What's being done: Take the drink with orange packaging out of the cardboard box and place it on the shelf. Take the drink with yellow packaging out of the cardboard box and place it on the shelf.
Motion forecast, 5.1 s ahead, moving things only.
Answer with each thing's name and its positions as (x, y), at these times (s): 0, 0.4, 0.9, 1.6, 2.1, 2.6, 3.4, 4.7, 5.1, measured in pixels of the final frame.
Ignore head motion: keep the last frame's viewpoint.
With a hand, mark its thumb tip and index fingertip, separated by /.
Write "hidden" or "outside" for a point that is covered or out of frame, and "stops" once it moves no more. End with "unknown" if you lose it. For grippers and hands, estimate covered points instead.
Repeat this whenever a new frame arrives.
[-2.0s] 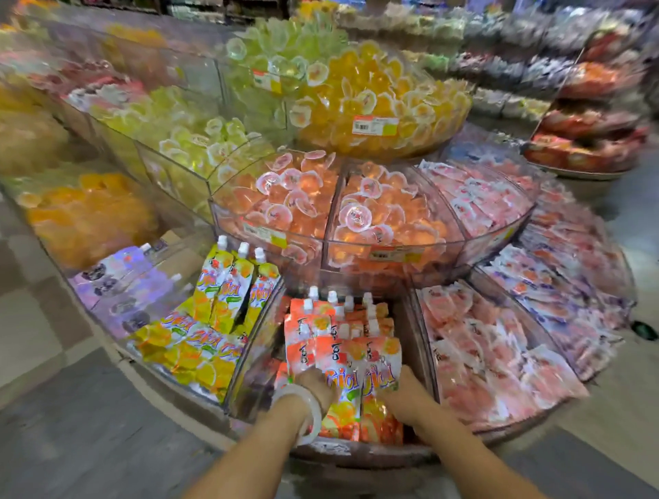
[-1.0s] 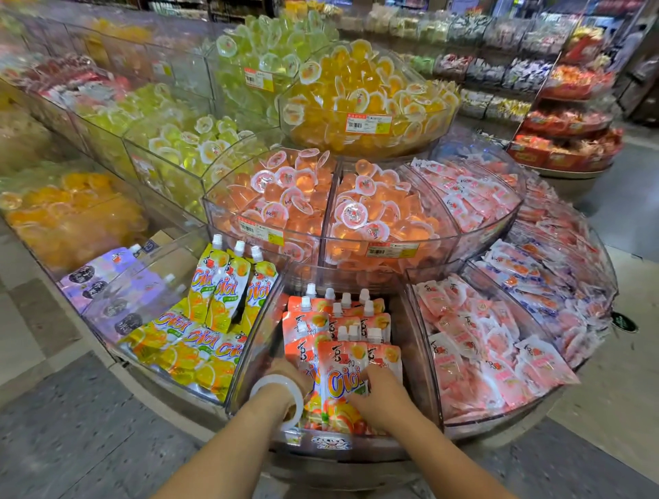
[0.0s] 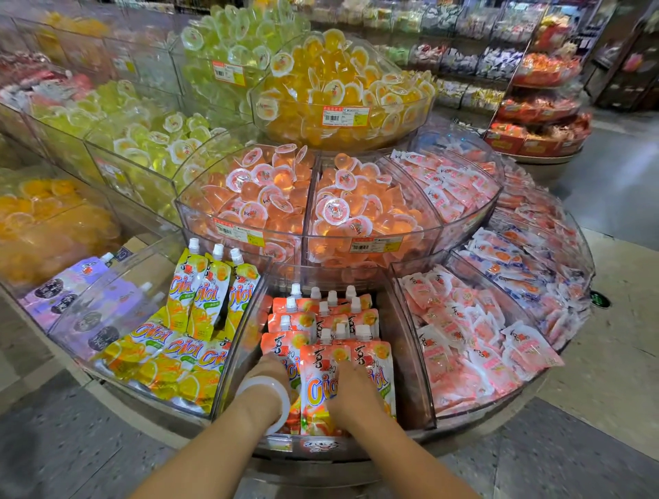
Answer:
orange Cici drink pouch: (321, 385) (337, 380) (337, 380) hidden hidden hidden hidden hidden hidden
left hand: (281, 390)/(270, 373) (342, 362)/(339, 315) outside outside outside outside unknown
right hand: (336, 398)/(338, 366) (363, 358)/(360, 331) outside outside outside outside unknown

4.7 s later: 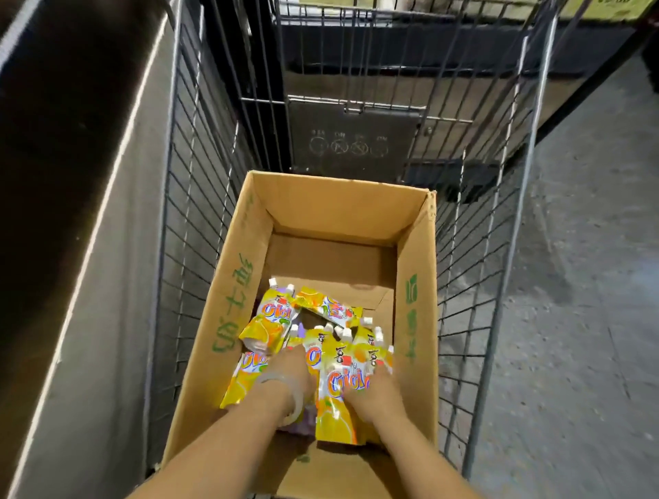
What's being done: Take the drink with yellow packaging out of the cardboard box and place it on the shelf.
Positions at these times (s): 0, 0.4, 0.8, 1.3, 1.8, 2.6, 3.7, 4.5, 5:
yellow Cici drink pouch: (315, 362) (318, 365) (300, 342) (273, 350) hidden hidden hidden hidden hidden
yellow Cici drink pouch: (340, 390) (346, 392) (342, 357) (353, 321) hidden hidden hidden hidden hidden
left hand: (310, 373)/(299, 358) (312, 368)/(300, 362) (294, 351)/(289, 334) (304, 375)/(293, 358) unknown
right hand: (341, 388)/(368, 367) (338, 386)/(349, 381) (332, 349)/(343, 342) (356, 356)/(342, 304) unknown

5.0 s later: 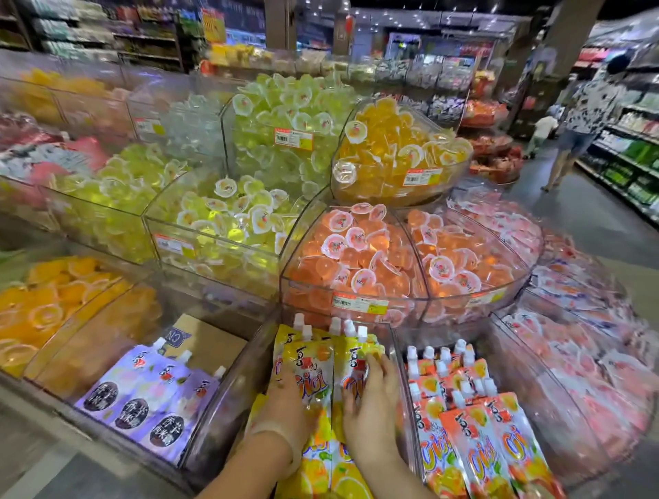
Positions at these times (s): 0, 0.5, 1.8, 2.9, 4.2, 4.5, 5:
left hand: (320, 403)/(285, 362) (321, 407)/(305, 345) outside unknown
right hand: (345, 395)/(360, 356) (353, 418)/(347, 373) outside unknown

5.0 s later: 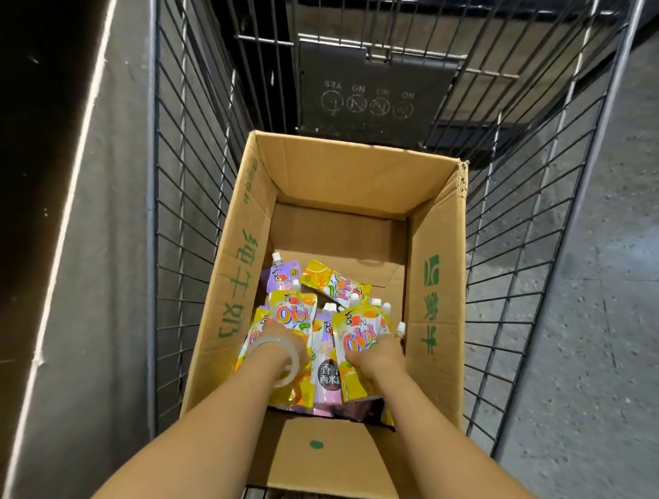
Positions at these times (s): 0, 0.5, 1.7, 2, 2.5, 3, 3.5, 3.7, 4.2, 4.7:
yellow Cici drink pouch: (291, 323) (292, 339) hidden hidden hidden hidden hidden hidden hidden hidden
left hand: (298, 350)/(293, 351) (300, 380)/(278, 339) unknown
right hand: (346, 354)/(367, 346) (346, 363)/(352, 333) unknown

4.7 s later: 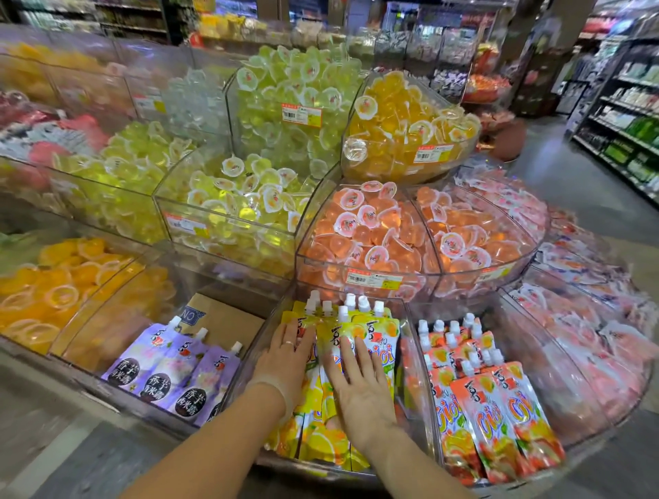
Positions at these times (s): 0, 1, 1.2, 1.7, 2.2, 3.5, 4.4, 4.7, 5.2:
left hand: (297, 372)/(310, 317) (385, 378)/(387, 315) (468, 396)/(477, 330) outside outside outside outside outside outside
right hand: (325, 453)/(334, 361) (392, 376)/(392, 328) (489, 392)/(494, 344) outside outside outside outside outside outside

